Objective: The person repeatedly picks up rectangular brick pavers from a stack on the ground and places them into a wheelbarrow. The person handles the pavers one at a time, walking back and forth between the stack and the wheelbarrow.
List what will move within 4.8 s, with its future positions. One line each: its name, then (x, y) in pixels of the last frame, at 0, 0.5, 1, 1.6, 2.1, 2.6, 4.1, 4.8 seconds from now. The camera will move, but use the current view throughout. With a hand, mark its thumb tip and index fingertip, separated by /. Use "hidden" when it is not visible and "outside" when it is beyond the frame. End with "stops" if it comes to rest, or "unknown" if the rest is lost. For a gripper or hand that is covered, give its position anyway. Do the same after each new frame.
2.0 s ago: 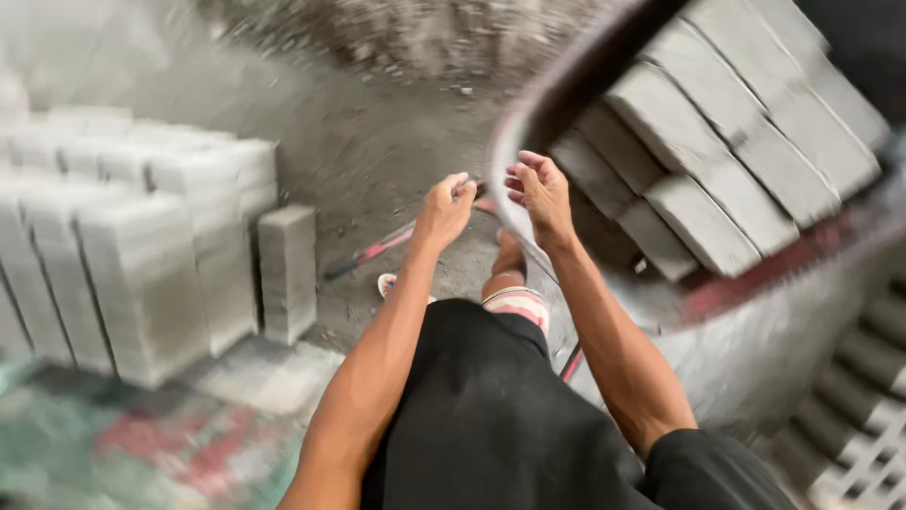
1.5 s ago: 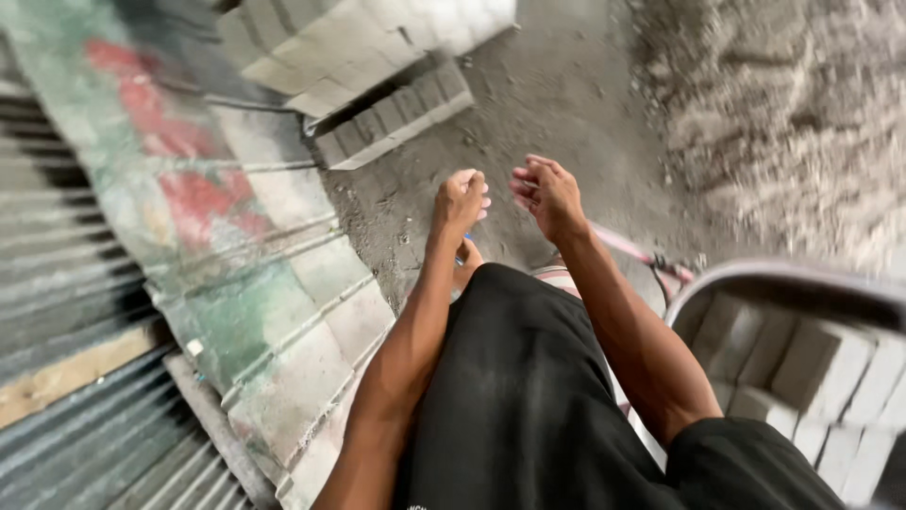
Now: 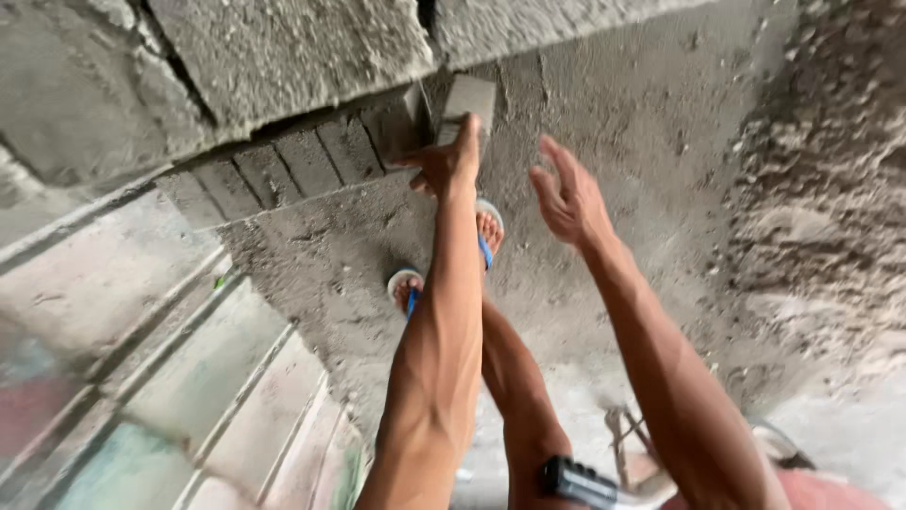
gray rectangular brick paver: (467, 113) (610, 416) outside outside outside stops
gray rectangular brick paver: (396, 130) (396, 130) (396, 130) (396, 130) (396, 130) (396, 130) (431, 186) outside
left hand: (486, 122)/(398, 170) outside/(611, 458) outside outside outside outside (439, 251)/(308, 222) outside
right hand: (535, 180)/(543, 147) outside outside outside outside outside (478, 273)/(457, 188) outside

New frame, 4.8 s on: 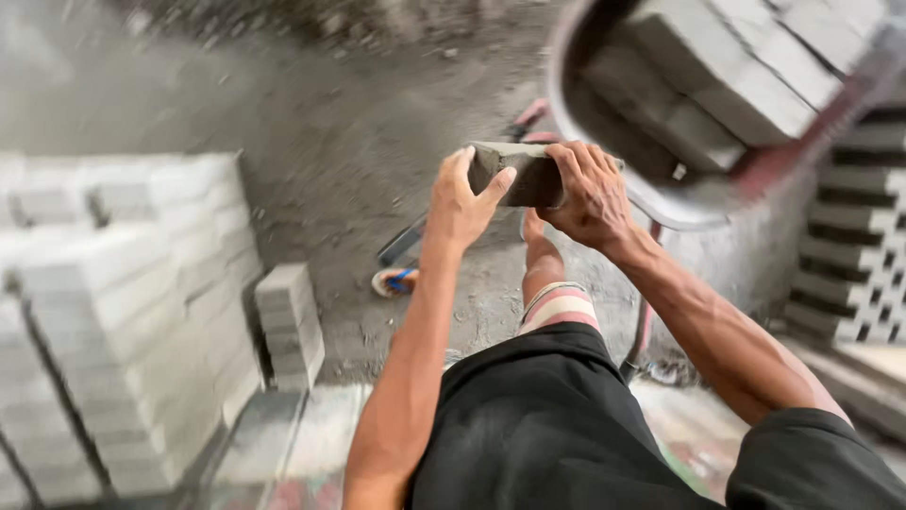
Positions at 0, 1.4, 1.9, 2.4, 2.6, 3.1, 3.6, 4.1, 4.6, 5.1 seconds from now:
gray rectangular brick paver: (521, 174) (727, 148) stops
gray rectangular brick paver: (285, 289) (285, 289) (285, 289) (285, 289) (285, 289) (285, 289) (273, 290) (243, 344) (296, 341) (312, 346)
left hand: (514, 182)/(472, 158) (587, 81)/(560, 77) (260, 379)/(262, 346) outside/(166, 506) (183, 488)/(203, 460) (273, 353)/(295, 341) (240, 327)/(293, 339) (244, 394)/(272, 421) (287, 352)/(308, 344) (319, 353)/(331, 363)
right hand: (541, 213)/(551, 159) (652, 36)/(629, 29) (295, 285)/(285, 278) (120, 482)/(123, 474) (128, 462)/(136, 455) (237, 288)/(262, 276) (210, 327)/(236, 314) (235, 354)/(203, 376) (295, 349)/(272, 357) (300, 321)/(288, 323)

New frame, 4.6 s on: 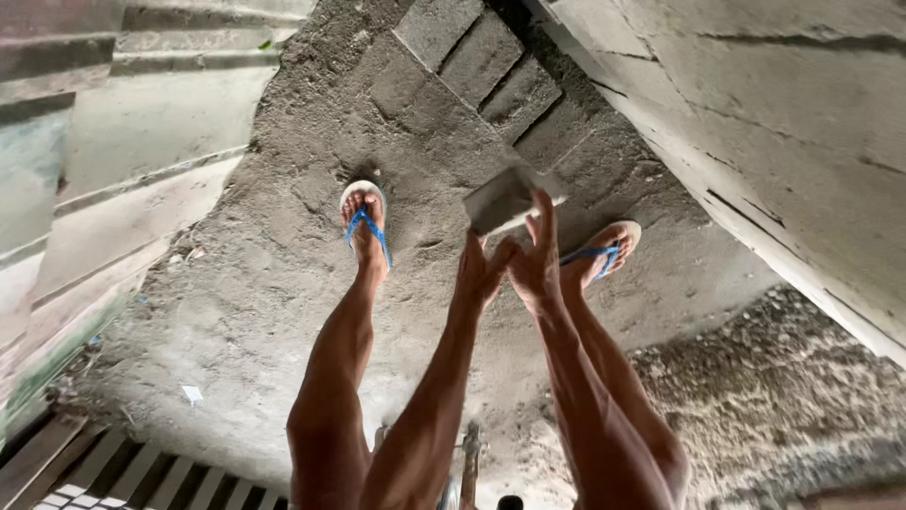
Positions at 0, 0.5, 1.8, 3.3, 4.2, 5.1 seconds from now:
gray rectangular brick paver: (510, 203) (469, 153) (458, 224) outside outside outside
left hand: (523, 248)/(493, 231) (451, 149)/(415, 134) (436, 237)/(445, 227) outside outside outside
right hand: (512, 256)/(535, 194) (522, 208)/(534, 180) (475, 273)/(469, 232) outside outside outside

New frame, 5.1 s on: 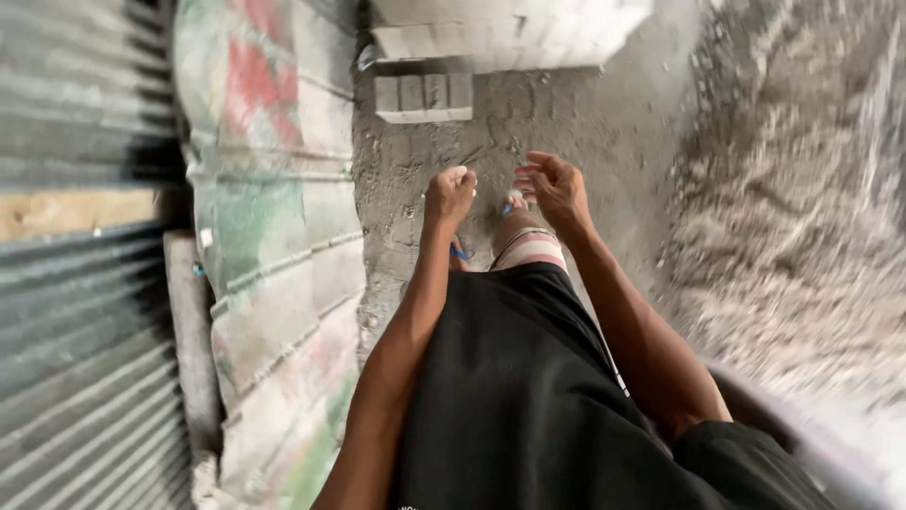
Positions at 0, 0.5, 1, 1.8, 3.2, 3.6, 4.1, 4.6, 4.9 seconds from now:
gray rectangular brick paver: (460, 95) (460, 95) (474, 99) (454, 76) outside outside outside stops
left hand: (476, 183)/(470, 180) (432, 104)/(434, 120) (438, 68)/(431, 115) (426, 16)/(385, 36) outside outside outside/(800, 493) (668, 276)/(658, 267) (483, 144)/(480, 153)
right hand: (532, 184)/(526, 164) (444, 51)/(445, 52) (434, 49)/(443, 68) (462, 74)/(447, 14) outside outside outside (690, 309)/(697, 297) (523, 155)/(525, 143)

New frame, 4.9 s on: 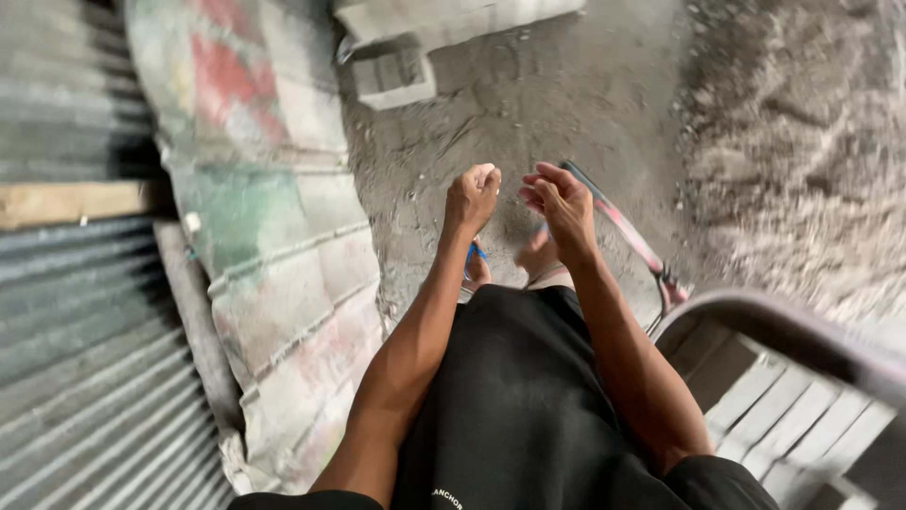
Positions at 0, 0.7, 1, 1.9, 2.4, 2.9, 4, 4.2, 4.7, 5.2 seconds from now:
gray rectangular brick paver: (413, 74) (413, 74) (395, 78) outside (622, 111) (859, 432) outside outside outside hidden
left hand: (497, 179)/(495, 185) (391, 71)/(395, 99) (384, 64)/(385, 106) outside (582, 63)/(575, 77) (892, 410)/(881, 382) outside outside (754, 259)/(742, 254) (417, 108)/(427, 121)
right hand: (540, 190)/(540, 174) (380, 35)/(385, 38) (370, 38)/(385, 54) (396, 24)/outside (587, 150)/(652, 109) (833, 426)/(888, 437) (899, 439)/outside outside (791, 294)/(782, 276) (459, 81)/(458, 74)

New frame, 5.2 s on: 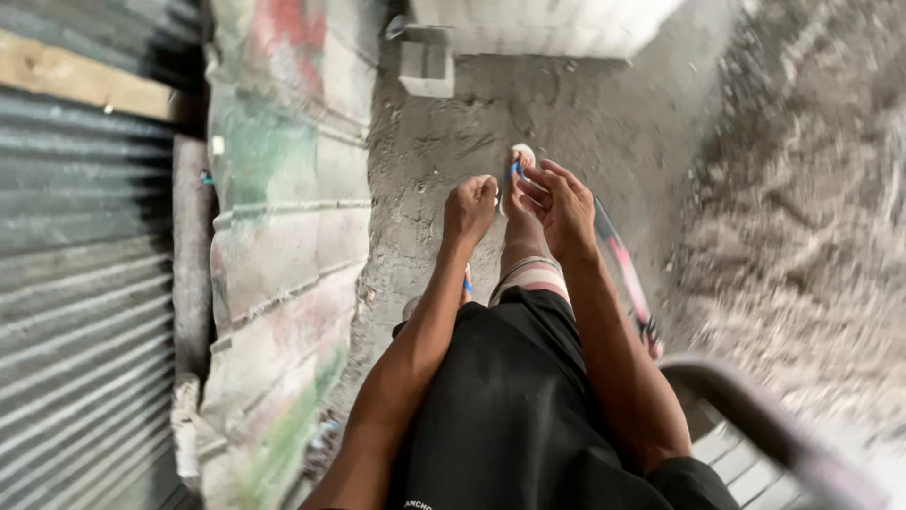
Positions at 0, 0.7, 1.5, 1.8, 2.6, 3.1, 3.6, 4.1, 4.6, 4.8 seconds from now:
gray rectangular brick paver: (437, 68) (437, 68) (463, 96) (524, 112) (512, 452) outside outside outside outside outside
left hand: (495, 186)/(497, 195) (422, 64)/(423, 85) (450, 32)/(407, 38) (506, 18)/(497, 17) (541, 492)/(557, 470) outside outside outside outside outside
right hand: (548, 182)/(545, 170) (430, 25)/(437, 39) (478, 73)/(456, 27) (526, 105)/(556, 46) (497, 508)/outside outside outside outside outside outside

